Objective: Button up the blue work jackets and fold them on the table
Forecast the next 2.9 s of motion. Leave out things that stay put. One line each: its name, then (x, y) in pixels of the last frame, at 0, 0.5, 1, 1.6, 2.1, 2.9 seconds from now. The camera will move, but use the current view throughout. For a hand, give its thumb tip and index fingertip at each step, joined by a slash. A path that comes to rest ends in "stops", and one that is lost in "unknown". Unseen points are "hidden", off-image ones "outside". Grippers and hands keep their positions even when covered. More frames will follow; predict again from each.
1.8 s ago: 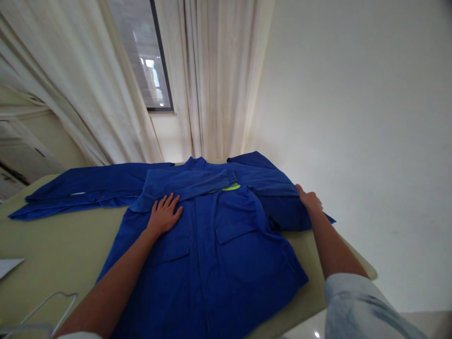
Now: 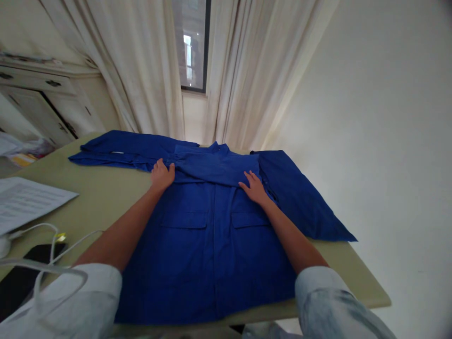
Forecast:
blue work jacket: (214, 217) (215, 221) (218, 231) (213, 218) (207, 214) (210, 218)
left hand: (172, 165)/(160, 160) (147, 245)/(135, 228) (164, 263)/(160, 235) (222, 199)/(220, 185) stops
right hand: (239, 183)/(244, 174) (285, 262)/(297, 247) (296, 260)/(298, 237) (219, 155)/(227, 147) unknown

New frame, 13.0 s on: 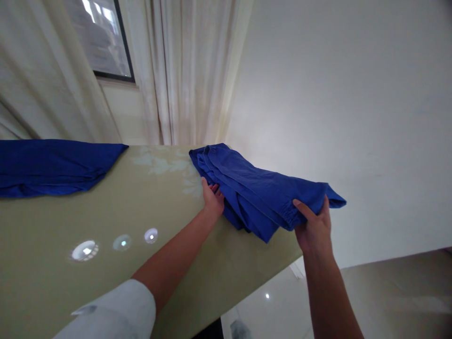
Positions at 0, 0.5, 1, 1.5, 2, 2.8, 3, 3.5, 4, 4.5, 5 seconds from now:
blue work jacket: (260, 193) (265, 193) (243, 185) (231, 187) (222, 173) (217, 178) stops
blue work jacket: (46, 168) (46, 168) (46, 168) outside (57, 186) (142, 231) (140, 248) (129, 224) (130, 232) (124, 249) (138, 227)
left hand: (203, 180)/(215, 181) (223, 155)/(214, 152) (202, 155)/(201, 157) (98, 187)/(74, 177) (126, 205)/(117, 213) (44, 315)/(56, 276) outside/(26, 311) (8, 137)/outside (110, 321)/(107, 271) (69, 268)/(65, 244) (143, 284)/(153, 250)
right hand: (292, 199)/(312, 185) (304, 203)/(327, 184) (271, 207)/(277, 202) (232, 218)/(238, 204) (221, 193)/(230, 185) (217, 215)/(209, 212) (223, 225)/(215, 227) (207, 135)/(210, 130) (191, 271)/(185, 239) (209, 248)/(197, 231) (169, 149)/(159, 144)

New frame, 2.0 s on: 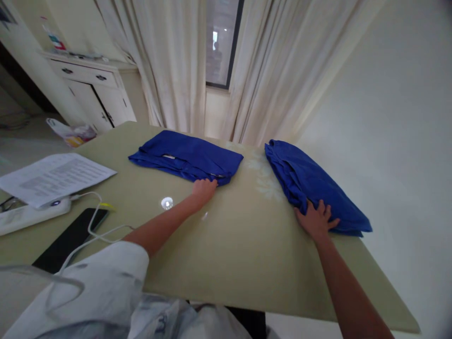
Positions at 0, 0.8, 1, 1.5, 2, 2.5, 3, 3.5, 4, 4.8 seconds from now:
blue work jacket: (312, 186) (321, 189) stops
blue work jacket: (188, 158) (232, 211) (231, 222) (237, 208) (228, 205) (220, 217) (241, 211) (218, 214) (223, 227) (225, 226)
left hand: (219, 184)/(214, 188) (180, 231)/(182, 212) (159, 234)/(171, 223) (201, 128)/(184, 105) (205, 257)/(207, 224) (188, 211)/(186, 195) (236, 246)/(240, 226) (194, 216)/(185, 203) (190, 217)/(189, 197) (207, 251)/(201, 239)
right hand: (295, 204)/(305, 199) (288, 224)/(278, 217) (296, 236)/(284, 233) (311, 145)/(311, 140) (260, 259)/(258, 231) (277, 249)/(268, 229) (267, 150)/(257, 144) (263, 217)/(256, 199) (260, 199)/(269, 188) (251, 173)/(250, 166)

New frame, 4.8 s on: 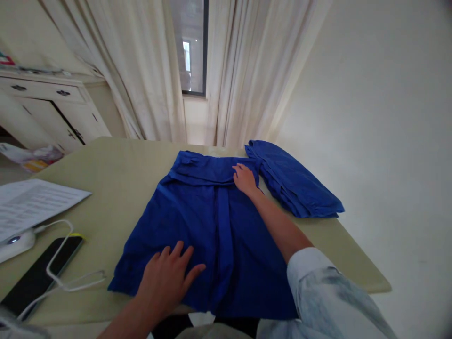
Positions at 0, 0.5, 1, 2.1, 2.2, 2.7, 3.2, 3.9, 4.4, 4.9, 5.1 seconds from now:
blue work jacket: (210, 228) (211, 228) (216, 221) (210, 215) (212, 216) (214, 217) (214, 214) (215, 214) (216, 214) (217, 209) (218, 209)
left hand: (199, 258)/(193, 247) (211, 183)/(209, 181) (188, 166)/(185, 162) (178, 171)/(177, 168) (178, 171)/(178, 169) (180, 172)/(181, 171) (209, 176)/(218, 171) (213, 177)/(221, 174) (217, 178)/(221, 174) stops
right hand: (235, 174)/(233, 167) (240, 155)/(237, 155) (317, 173)/(335, 169) (217, 180)/(215, 172) (225, 177)/(222, 172) (216, 180)/(216, 180) (219, 177)/(218, 178) (216, 178)/(216, 179) (216, 186)/(216, 188) (217, 229)/(219, 230) (218, 233)/(221, 233)

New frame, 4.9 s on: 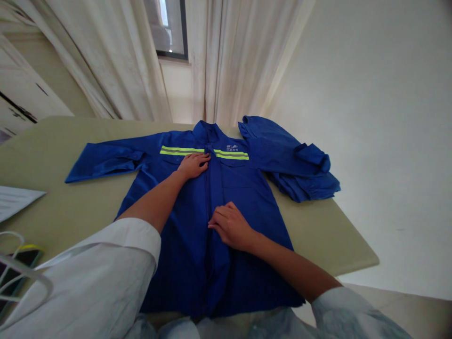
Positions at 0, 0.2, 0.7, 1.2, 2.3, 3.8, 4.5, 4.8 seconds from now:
blue work jacket: (209, 200) (210, 199) (208, 199) (207, 199) (208, 186) (207, 193) stops
left hand: (208, 164)/(213, 158) (208, 164)/(213, 158) (220, 187)/(215, 172) (220, 189)/(216, 173) (224, 187)/(220, 171) (214, 229)/(220, 214) (202, 272)/(215, 269) (202, 275)/(215, 271)
right hand: (210, 224)/(212, 224) (212, 228)/(215, 227) (208, 230)/(211, 227) (210, 253)/(213, 251) (212, 219)/(213, 219) (211, 260)/(215, 268) (216, 259)/(217, 264) (216, 253)/(216, 263)

